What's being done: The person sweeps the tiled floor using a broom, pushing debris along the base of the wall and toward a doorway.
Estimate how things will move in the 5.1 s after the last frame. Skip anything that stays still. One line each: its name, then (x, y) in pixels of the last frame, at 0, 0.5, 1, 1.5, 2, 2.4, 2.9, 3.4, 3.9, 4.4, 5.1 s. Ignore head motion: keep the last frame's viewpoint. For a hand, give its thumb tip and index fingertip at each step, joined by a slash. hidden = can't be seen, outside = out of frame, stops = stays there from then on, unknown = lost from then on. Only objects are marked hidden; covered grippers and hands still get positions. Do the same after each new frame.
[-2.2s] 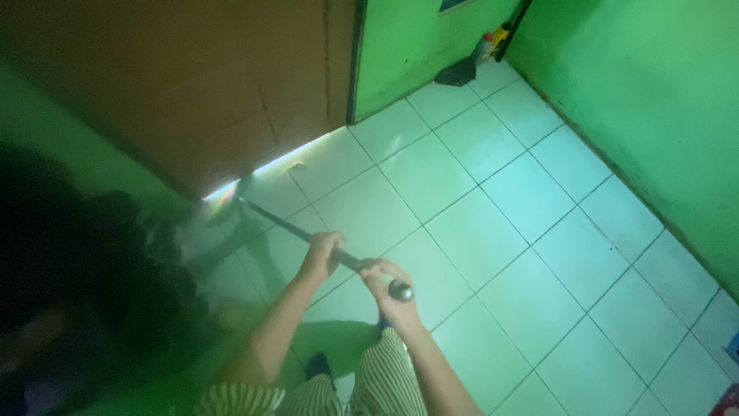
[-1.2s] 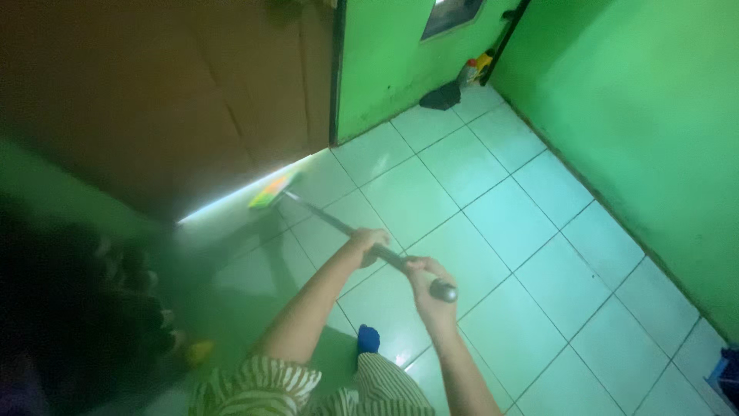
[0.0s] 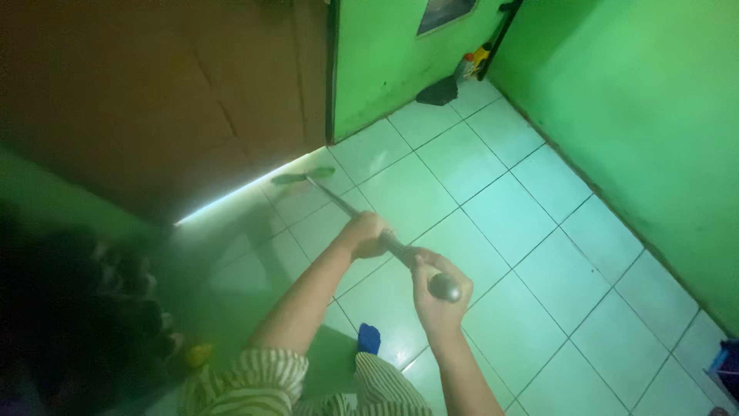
long-handled broom with green and orange bristles: (346, 208) (354, 222) (362, 220) (324, 231) (292, 240) (317, 232) (319, 262) (303, 259) (339, 237) (315, 268) (263, 320)
left hand: (389, 241)/(380, 246) (398, 244)/(384, 248) (404, 242)/(389, 239) (376, 247)/(364, 256) (343, 256)/(335, 263) (369, 245)/(358, 255) (371, 257)/(370, 252) (354, 255)/(354, 245) (384, 243)/(391, 237) (366, 260)/(369, 267) (305, 336)/(317, 339)
right hand: (417, 266)/(414, 259) (413, 267)/(410, 263) (406, 264)/(403, 263) (395, 266)/(389, 262) (376, 302)/(370, 305) (400, 307)/(399, 306) (434, 262)/(445, 274) (431, 250)/(433, 259) (465, 257)/(479, 277) (429, 286)/(440, 302) (280, 415)/outside

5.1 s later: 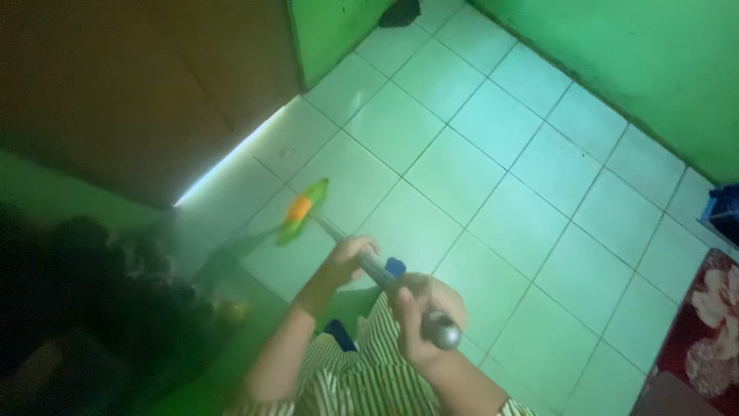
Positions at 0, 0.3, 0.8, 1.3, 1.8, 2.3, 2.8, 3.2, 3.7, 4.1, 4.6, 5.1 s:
long-handled broom with green and orange bristles: (337, 236) (323, 231) (317, 232) (332, 253) (344, 255) (347, 251) (341, 232) (394, 265) (401, 195) (476, 255) (428, 209) (514, 280)
left hand: (372, 247)/(377, 254) (367, 254)/(373, 250) (352, 246)/(352, 257) (367, 279)/(355, 284) (390, 280)/(367, 287) (398, 278)/(375, 286) (384, 256)/(373, 264) (448, 287)/(424, 297) (426, 218)/(423, 216) (525, 267)/(503, 274) (459, 240)/(455, 231) (557, 308)/(545, 309)
right hand: (400, 289)/(405, 311) (433, 307)/(435, 324) (380, 306)/(371, 330) (362, 352)/(374, 370) (388, 351)/(398, 374) (416, 389)/(437, 410) (385, 328)/(400, 347) (509, 377)/(501, 369) (501, 267)/(502, 279) (714, 356)/(671, 359) (575, 278)/(555, 293) outside

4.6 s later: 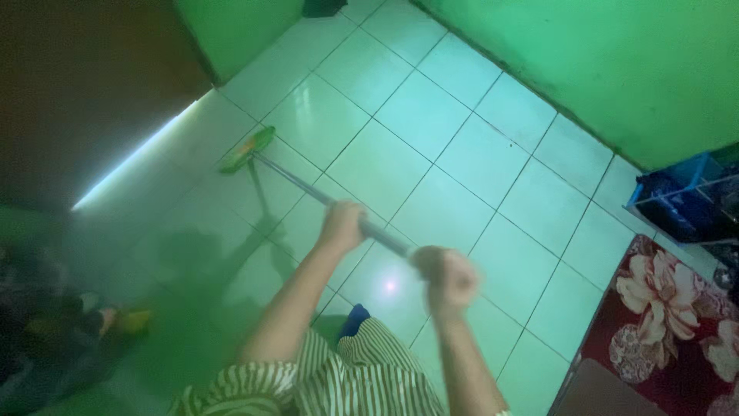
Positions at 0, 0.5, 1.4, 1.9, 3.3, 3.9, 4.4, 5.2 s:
long-handled broom with green and orange bristles: (320, 196) (398, 264) (445, 296) (393, 232) (498, 214) (633, 189) (629, 135) (549, 118)
left hand: (369, 226)/(365, 217) (456, 289)/(447, 290) (527, 346)/(488, 341) (423, 249)/(419, 239) (529, 233)/(505, 233) (653, 218)/(635, 215) (635, 161)/(624, 159) (557, 130)/(548, 134)
right hand: (447, 258)/(434, 275) (669, 367)/(635, 384) outside (531, 275)/(511, 269) (709, 274)/(691, 290) outside outside (698, 93)/(696, 104)

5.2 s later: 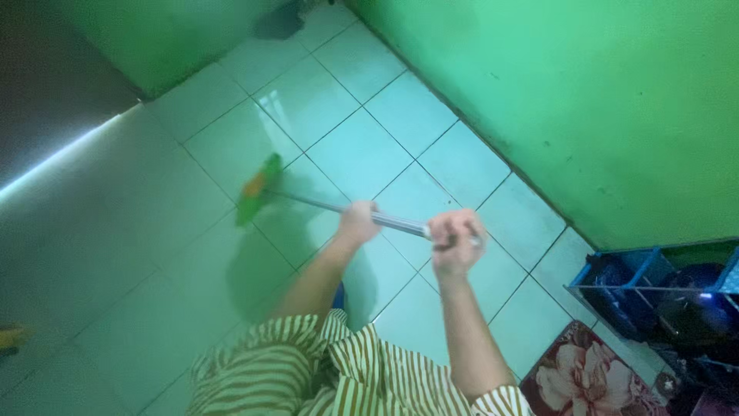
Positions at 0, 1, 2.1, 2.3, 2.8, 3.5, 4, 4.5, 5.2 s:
long-handled broom with green and orange bristles: (335, 208) (327, 167) (412, 118) (507, 108) (446, 138) (541, 49) (419, 75) outside (440, 23)
left hand: (383, 214)/(376, 216) (364, 184)/(358, 180) (449, 121)/(435, 135) (562, 105)/(544, 109) (468, 145)/(461, 151) (594, 48)/(574, 64) (444, 95)/(435, 99) (561, 13)/(550, 21) (460, 43)/(452, 55)
right hand: (457, 219)/(455, 231) (436, 160)/(432, 167) (597, 74)/(584, 93) outside (597, 94)/(593, 93) outside (543, 37)/(543, 50) outside outside

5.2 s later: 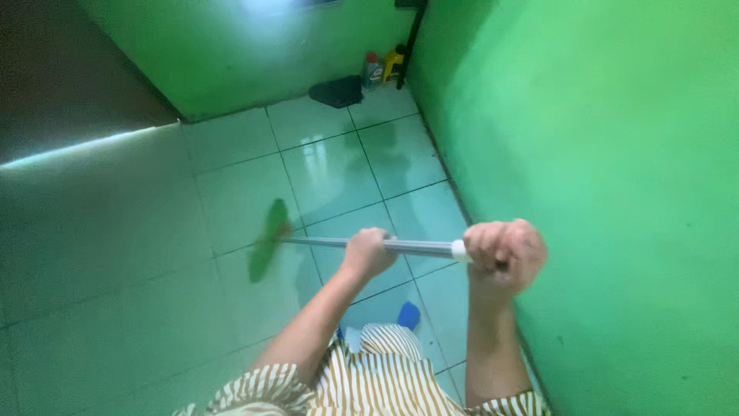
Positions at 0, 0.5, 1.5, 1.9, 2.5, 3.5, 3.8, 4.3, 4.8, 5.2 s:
long-handled broom with green and orange bristles: (339, 243) (475, 206) (460, 201) (534, 237) (354, 207) (336, 186) (404, 157) (384, 148) (309, 111) (427, 82)
left hand: (396, 242)/(386, 248) (543, 219)/(527, 220) (519, 197)/(496, 207) (584, 238)/(563, 250) (388, 221)/(378, 213) (376, 203)/(363, 197) (455, 182)/(441, 171) (436, 154)/(429, 164) (357, 124)/(346, 132) (479, 85)/(472, 95)
right hand: (516, 236)/(504, 258) outside outside/(723, 207) outside (469, 233)/(465, 245) (449, 202)/(444, 213) (581, 121)/(580, 148) (541, 107)/(546, 124) (419, 98)/(414, 110) outside

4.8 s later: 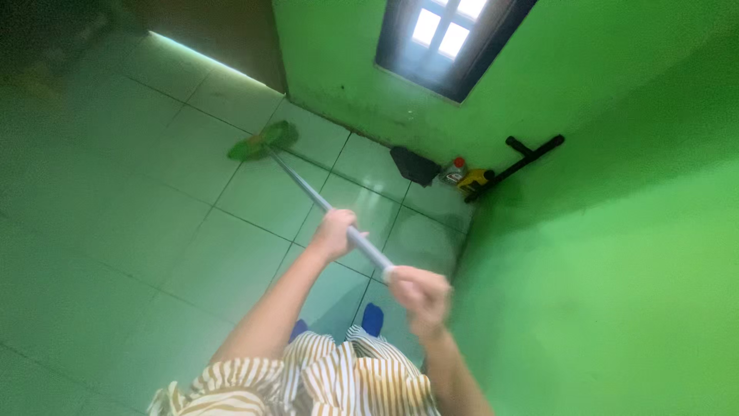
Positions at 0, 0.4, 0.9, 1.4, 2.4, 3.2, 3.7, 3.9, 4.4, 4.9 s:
long-handled broom with green and orange bristles: (321, 202) (421, 274) (412, 249) (363, 188) (383, 201) (393, 215) (411, 215) (407, 232) (377, 216) (362, 187)
left hand: (364, 236)/(350, 235) (479, 307)/(468, 308) (452, 280)/(444, 283) (397, 218)/(379, 215) (401, 230)/(394, 227) (414, 242)/(406, 245) (454, 253)/(429, 256) (439, 258)/(419, 267) (405, 235)/(395, 243) (390, 217)/(376, 220)
right hand: (399, 283)/(389, 287) (683, 354)/(642, 344) (597, 336)/(598, 327) (488, 264)/(474, 259) (477, 269)/(468, 272) (505, 277)/(492, 291) (582, 349)/(584, 349) (500, 307)/(521, 309) (447, 281)/(464, 287) (383, 252)/(399, 261)

